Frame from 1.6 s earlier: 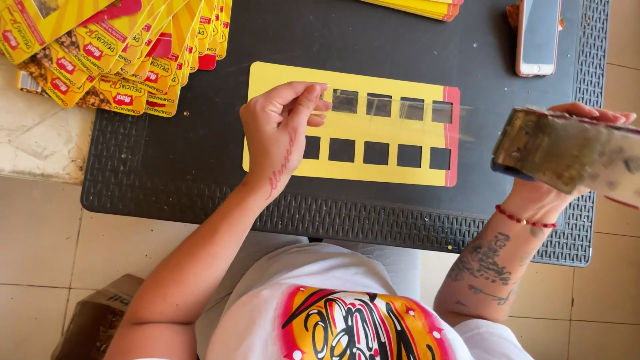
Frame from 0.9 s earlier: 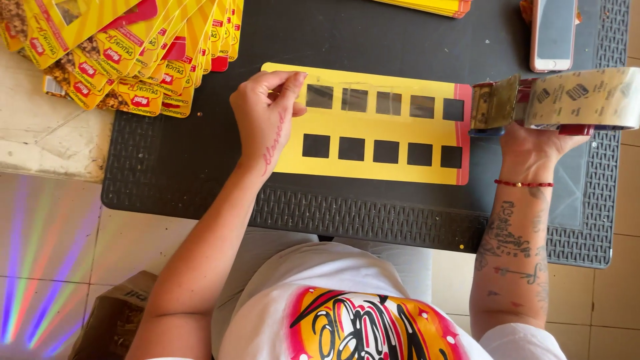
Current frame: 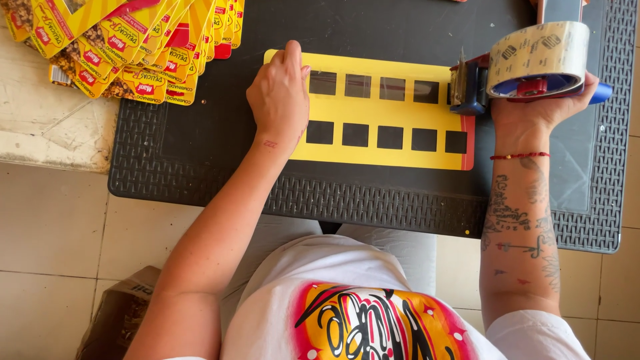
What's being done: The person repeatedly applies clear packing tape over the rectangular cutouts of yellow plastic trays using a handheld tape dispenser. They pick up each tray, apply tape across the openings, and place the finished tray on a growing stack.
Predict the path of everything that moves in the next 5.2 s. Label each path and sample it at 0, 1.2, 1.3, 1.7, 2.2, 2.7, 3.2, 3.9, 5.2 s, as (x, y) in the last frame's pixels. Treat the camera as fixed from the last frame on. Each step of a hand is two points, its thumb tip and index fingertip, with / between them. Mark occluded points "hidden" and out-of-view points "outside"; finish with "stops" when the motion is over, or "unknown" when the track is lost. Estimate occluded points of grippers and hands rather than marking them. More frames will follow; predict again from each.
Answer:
blue and red tape dispenser: (525, 72) (552, 74) (547, 73) (539, 76) (527, 82) (620, 156) outside (588, 206) (585, 170)
yellow tray with square cutouts: (368, 110) (368, 110) (368, 110) (368, 110) (368, 110) (356, 115) (354, 123) stops
left hand: (305, 67)/(295, 67) (411, 130)/(419, 75) (411, 129)/(419, 74) (412, 131)/(419, 76) (412, 131)/(419, 75) (413, 104)/(405, 63) (474, 125)/(457, 83) (448, 175)/(469, 176) (289, 143)/(299, 143)
right hand: (587, 72)/(549, 41) (618, 62)/(590, 76) (612, 58)/(583, 65) (602, 50)/(598, 52) (588, 40)/(578, 52) (639, 112)/(639, 107) outside (560, 167)/(588, 163) (619, 162)/(613, 138)

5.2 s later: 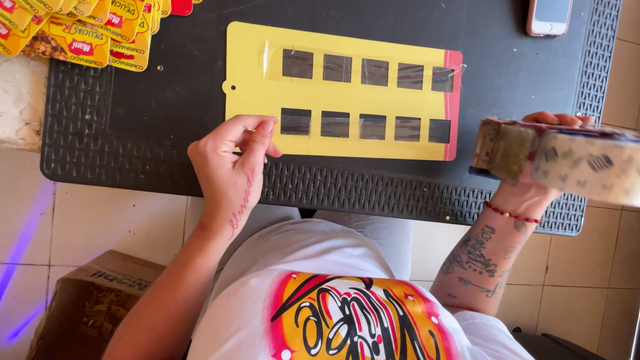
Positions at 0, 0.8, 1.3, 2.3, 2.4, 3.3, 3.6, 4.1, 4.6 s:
blue and red tape dispenser: (562, 155) (518, 125) (523, 121) (537, 126) (533, 131) (591, 169) (532, 162) (603, 207) (603, 207)
yellow tray with square cutouts: (342, 97) (342, 97) (342, 97) (342, 97) (342, 97) (338, 101) (342, 104) (375, 83) outside
left hand: (269, 120)/(279, 120) (276, 108)/(266, 125) (283, 106)/(254, 112) (395, 190)/(400, 121) (394, 190)/(400, 122) (400, 180)/(389, 123) (375, 111)/(372, 31) (382, 54)/(366, 40) outside
right hand: (594, 148)/(591, 125) (583, 131)/(548, 84) (589, 131)/(552, 87) (616, 126)/(554, 115) (614, 122)/(553, 118) outside/(621, 110) (522, 122)/(542, 120) (525, 116)/(573, 65) (532, 120)/(542, 99)

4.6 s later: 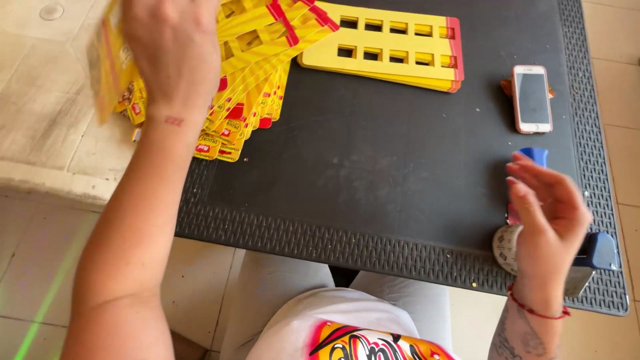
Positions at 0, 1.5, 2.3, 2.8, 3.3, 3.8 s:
blue and red tape dispenser: (540, 235) (552, 221) (540, 231) (565, 211) (544, 140) (501, 140)
yellow tray with square cutouts: (112, 62) (171, 103) stops
yellow tray with square cutouts: (380, 42) (402, 78) (359, 183) stops
left hand: (237, 36)/(241, 15) (406, 93)/(417, 94) (425, 216)/(410, 185) (363, 192)/(362, 201) (304, 155)/(302, 174) (302, 154)/(296, 171)
right hand: (516, 183)/(520, 168) (522, 183)/(538, 190) (570, 167)/(541, 166) (620, 187)/(625, 174) (604, 134)/(581, 111) (566, 128)/(526, 116)

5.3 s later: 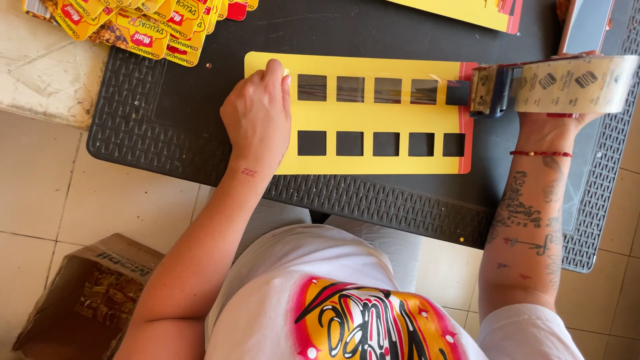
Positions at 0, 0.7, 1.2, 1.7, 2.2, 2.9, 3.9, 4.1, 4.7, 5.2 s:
blue and red tape dispenser: (555, 87) (537, 79) (555, 83) (541, 93) (614, 155) (561, 173) stops
yellow tray with square cutouts: (360, 116) (360, 116) (360, 116) (360, 116) (354, 124) (379, 126) (361, 145) (359, 143) (373, 143) (376, 141)
left hand: (284, 76)/(276, 85) (404, 151)/(428, 86) (396, 158)/(412, 94) (395, 158)/(410, 95) (406, 116)/(405, 71) (404, 91)/(391, 78) outside/(391, 27) outside/(383, 19) outside/(379, 29) (407, 6)/(385, 31)
right hand: (613, 88)/(597, 52) (626, 55)/(598, 20) (632, 50)/(609, 63) (614, 34)/(633, 6) (639, 98)/outside (527, 65)/(531, 55) outside/(400, 1) outside/(388, 1) outside outside

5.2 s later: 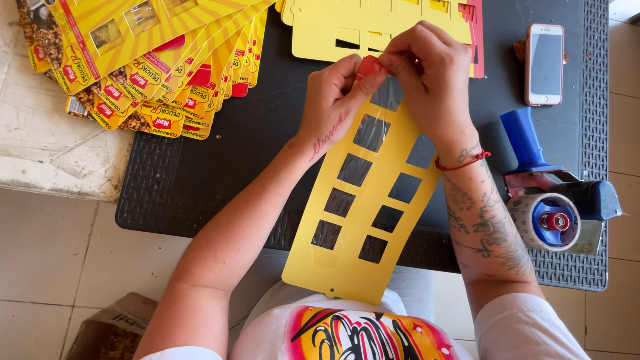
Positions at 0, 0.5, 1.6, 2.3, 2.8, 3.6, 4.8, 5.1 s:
blue and red tape dispenser: (545, 190) (545, 190) (610, 174) (580, 201) (547, 220) (543, 178) (513, 165) (509, 163)
yellow tray with square cutouts: (373, 183) (377, 187) (336, 132) (344, 147) stops
left hand: (383, 75)/(368, 92) (381, 74)/(376, 88) (395, 162)/(404, 119) (448, 196)/(474, 173) (411, 179)/(421, 179) (263, 153)/(267, 162) (275, 149)/(259, 151) (339, 167)/(347, 154)
right hand: (387, 49)/(393, 59) (386, 56)/(388, 50) outside (582, 176)/(562, 144) (584, 215)/(582, 178) (579, 177)/(562, 146) (576, 169)/(534, 139) (571, 167)/(533, 140)

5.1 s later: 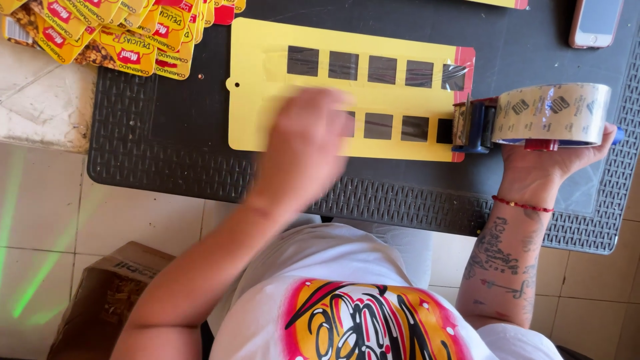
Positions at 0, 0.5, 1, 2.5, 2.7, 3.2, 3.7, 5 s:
blue and red tape dispenser: (535, 118) (553, 113) (536, 129) (595, 189) stops
yellow tray with square cutouts: (350, 94) (350, 94) (350, 94) (359, 165) (364, 180) (370, 193) (412, 183) outside
left hand: (338, 119)/(349, 104) (432, 183)/(440, 119) (431, 182)/(435, 121) (394, 96)/(376, 65) (373, 128)/(369, 82) (377, 153)/(370, 106) (359, 131)/(348, 114) outside
right hand: (609, 124)/(567, 91) (635, 109)/(600, 102) (611, 98)/outside (495, 147)/(513, 133) (462, 146)/(487, 125) (478, 151)/(506, 137) (527, 152)/(540, 145) (443, 157)/(447, 147)

